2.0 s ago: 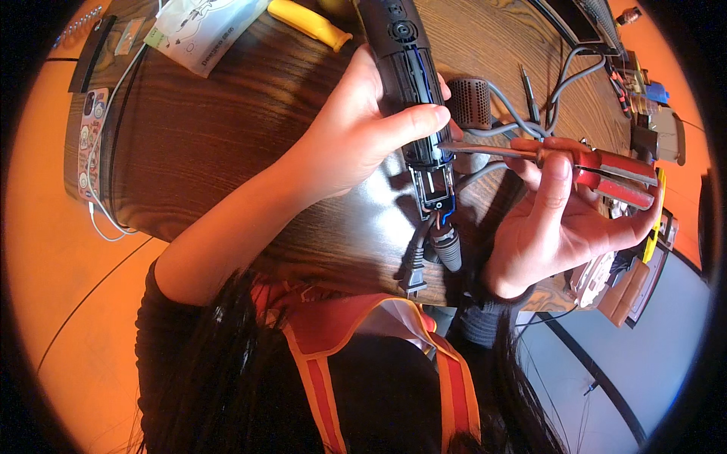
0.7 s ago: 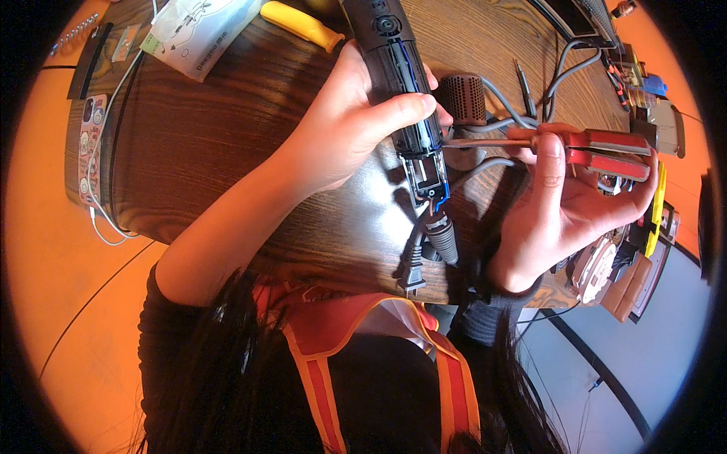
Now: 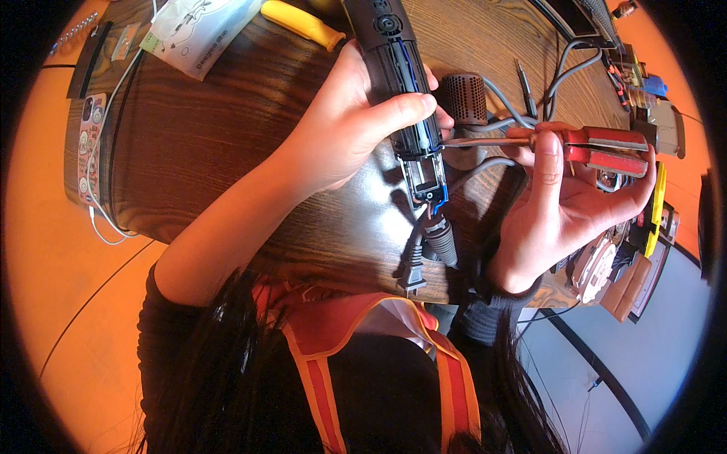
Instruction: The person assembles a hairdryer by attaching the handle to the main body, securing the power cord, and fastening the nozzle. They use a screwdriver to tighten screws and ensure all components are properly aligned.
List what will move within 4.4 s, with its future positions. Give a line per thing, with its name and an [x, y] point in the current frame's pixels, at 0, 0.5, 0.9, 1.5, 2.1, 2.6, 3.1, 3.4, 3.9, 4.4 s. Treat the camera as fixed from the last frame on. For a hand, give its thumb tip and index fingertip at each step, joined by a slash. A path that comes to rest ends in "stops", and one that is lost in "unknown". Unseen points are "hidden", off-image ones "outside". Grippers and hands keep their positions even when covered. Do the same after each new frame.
hairdryer body with pink ring: [400, 82] [398, 66] [401, 66] [401, 68] [401, 67] [398, 70] [398, 65] stops
red-handled screwdriver: [559, 145] [559, 200] [497, 258] [489, 247] [483, 254] [460, 256] [544, 228] [551, 228] [551, 208] [559, 199]
left hand: [432, 100]/[415, 67] [435, 97]/[412, 55] [443, 102]/[407, 53] [443, 99]/[410, 54] [442, 99]/[407, 58] [434, 98]/[409, 58] [436, 92]/[405, 48] [429, 91]/[412, 51] [437, 90]/[414, 44] [413, 88]/[406, 45]
right hand: [550, 133]/[644, 146] [536, 178]/[627, 174] [443, 248]/[502, 206] [415, 239]/[468, 187] [434, 235]/[483, 202] [412, 226]/[443, 203] [487, 211]/[531, 188] [505, 205]/[549, 183] [536, 196]/[568, 170] [551, 193]/[591, 176]

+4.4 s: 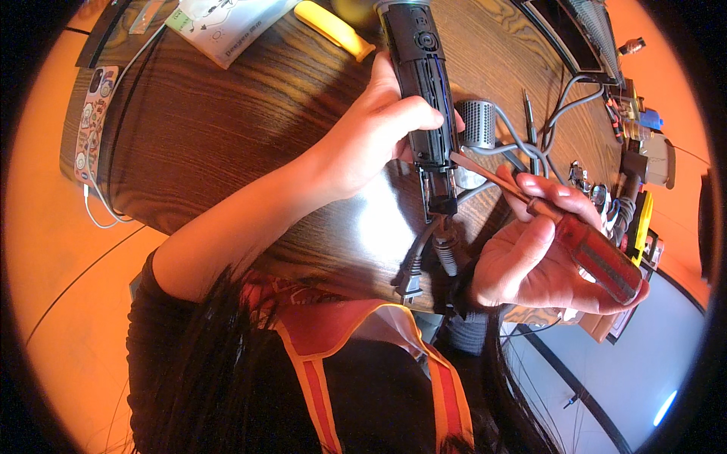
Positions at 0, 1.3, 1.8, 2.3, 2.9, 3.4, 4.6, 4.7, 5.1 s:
hairdryer body with pink ring: [424, 82] [425, 85] [422, 100] [415, 88] [405, 86] [412, 86] [410, 89] [411, 90] [401, 64]
red-handled screwdriver: [557, 221] [549, 215] [536, 239] [570, 202] [561, 201] [681, 176] [665, 183] [660, 181] hidden
left hand: [434, 108]/[428, 65] [437, 125]/[430, 71] [437, 136]/[426, 83] [429, 115]/[417, 78] [416, 97]/[416, 86] [428, 101]/[423, 78] [417, 73]/[418, 76] [418, 73]/[416, 75] [421, 84]/[407, 70]
right hand: [551, 216]/[586, 203] [541, 207]/[573, 197] [488, 218]/[525, 184] [536, 182]/[631, 243] [524, 183]/[621, 241] [536, 98]/[660, 166] [510, 103]/[641, 170] [510, 104]/[638, 166] [550, 101]/[650, 148]

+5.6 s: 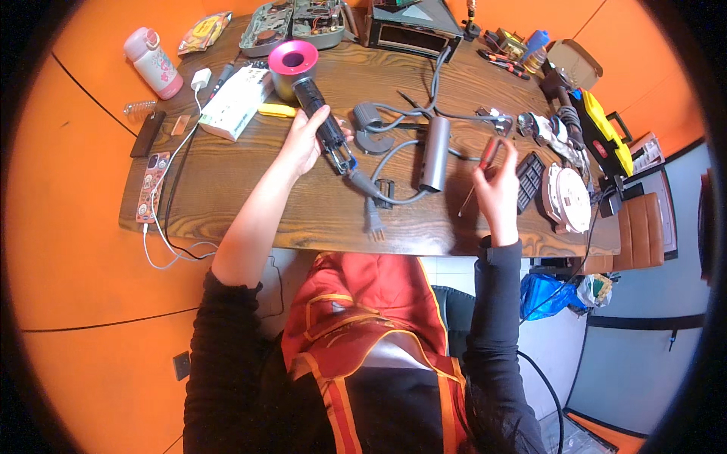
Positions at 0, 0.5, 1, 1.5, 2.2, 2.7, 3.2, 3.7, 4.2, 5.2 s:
hairdryer body with pink ring: [315, 104] [309, 100] [306, 103] [284, 89] [199, 124] [194, 133] [206, 129] [225, 124] [236, 118] [245, 115]
red-handled screwdriver: [482, 170] [487, 190] stops
silver-grey handle sleeve: [434, 153] [434, 153] [441, 164] [450, 150] [406, 114] [393, 116] [383, 117] [368, 123] [372, 129] [369, 132]
left hand: [325, 106]/[323, 109] [321, 105]/[321, 110] [321, 119]/[318, 112] [306, 106]/[299, 92] [244, 109]/[213, 99] [254, 113]/[206, 109] [269, 109]/[225, 103] [299, 107]/[252, 101] [317, 111]/[277, 100] [250, 111]/[267, 91]
right hand: [479, 166]/[503, 141] [477, 157]/[460, 125] [455, 144]/[441, 131] [452, 148]/[450, 120] [428, 131]/[431, 102] [424, 125]/[427, 102] [418, 126]/[421, 104] [394, 145]/[402, 108] [394, 150]/[406, 118] [388, 160]/[400, 117]

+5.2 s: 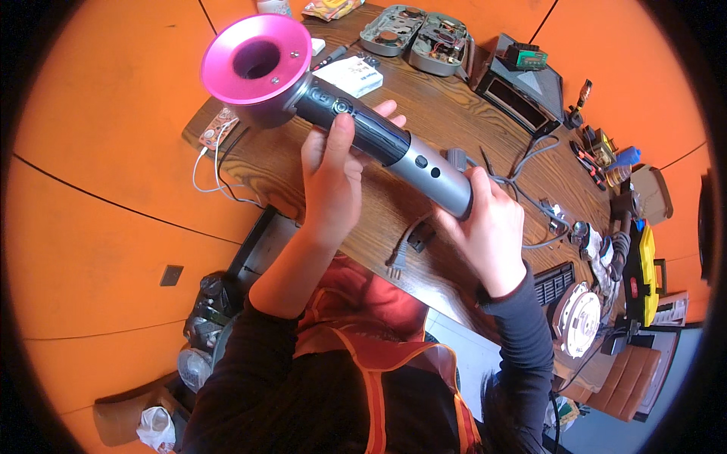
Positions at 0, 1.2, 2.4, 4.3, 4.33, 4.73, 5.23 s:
hairdryer body with pink ring: [335, 111] [352, 114] [421, 150] [376, 215] [376, 215] [359, 210] [373, 251]
silver-grey handle sleeve: [434, 177] [441, 199] [477, 202] [435, 246] [436, 246] [430, 222] [400, 253]
left hand: [340, 112]/[363, 98] [361, 106]/[379, 119] [318, 268]/[283, 176] [374, 257]/[345, 158] [372, 258]/[342, 160] [357, 248]/[302, 163] [363, 292]/[364, 227]
right hand: [439, 208]/[468, 176] [439, 227]/[468, 207] [465, 222]/[486, 194] [450, 272]/[458, 241] [451, 271]/[460, 240] [465, 241]/[466, 209] [432, 241]/[425, 230]

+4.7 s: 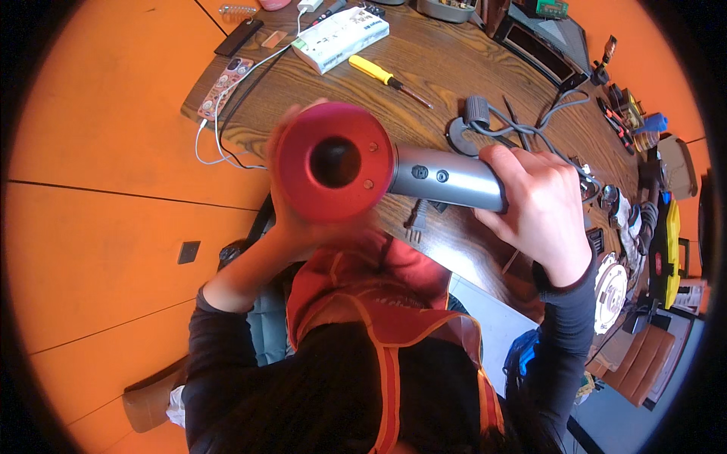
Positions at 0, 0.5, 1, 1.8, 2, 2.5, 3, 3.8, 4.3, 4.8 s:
hairdryer body with pink ring: [369, 168] [387, 215] [386, 262] [448, 305] [446, 303] [424, 294] [415, 311] [435, 319] [422, 317] [439, 305]
silver-grey handle sleeve: [452, 179] [417, 217] [410, 215] [478, 235] [475, 234] [459, 252] [446, 270] [464, 292] [448, 282] [457, 277]
black plastic frame clip: [437, 205] [437, 205] [437, 205] [437, 205] [437, 205] [437, 205] [437, 205] [437, 205] [488, 205] [524, 256]
left hand: [370, 211]/[300, 121] [377, 261]/[374, 188] [406, 262]/[392, 241] [447, 274]/[462, 257] [445, 275]/[456, 257] [438, 286]/[442, 262] [456, 285]/[452, 282] [477, 295]/[484, 285] [460, 276]/[467, 267] [470, 290]/[471, 270]
right hand: [492, 202]/[493, 165] [454, 203]/[446, 190] [524, 209]/[537, 183] [515, 179]/[484, 164] [516, 184]/[476, 160] [523, 188]/[497, 157] [493, 205]/[476, 188] [519, 238]/[506, 213] [467, 227]/[484, 203] [503, 310]/[530, 283]

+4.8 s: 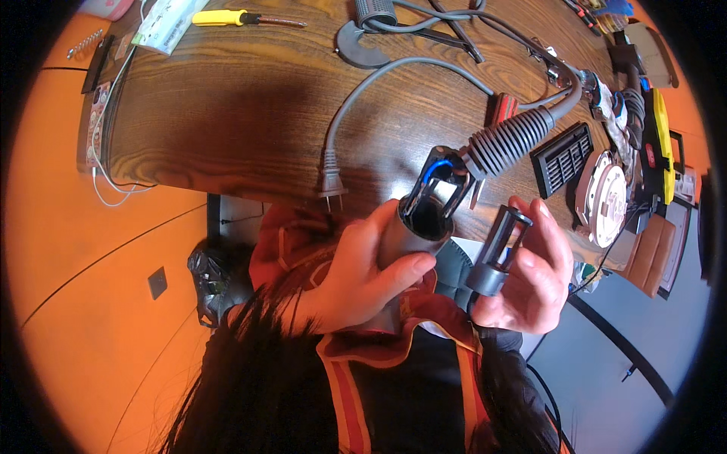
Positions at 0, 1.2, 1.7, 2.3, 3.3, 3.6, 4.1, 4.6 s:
hairdryer body with pink ring: [392, 289] [386, 299] [386, 299] [374, 305] [377, 304] [378, 306] [375, 309] [373, 311]
silver-grey handle sleeve: [407, 244] [409, 238] [409, 235] [394, 225] [397, 242] [405, 244] [400, 234] [404, 247]
black plastic frame clip: [498, 251] [456, 196] [452, 199] [443, 220] [429, 210] [423, 188] [425, 197] [424, 188]
left hand: [428, 263]/[426, 225] [440, 252]/[427, 215] [436, 250]/[422, 206] [414, 229]/[414, 191] [400, 213]/[406, 198] [400, 211]/[411, 203] [418, 232]/[424, 212] [416, 221]/[431, 210]
right hand: [478, 298]/[514, 245] [446, 227]/[461, 209] [444, 234]/[471, 210] [418, 266]/[472, 223] [418, 218]/[486, 184] [421, 188]/[489, 169] [419, 198]/[495, 198] [411, 198]/[470, 204]

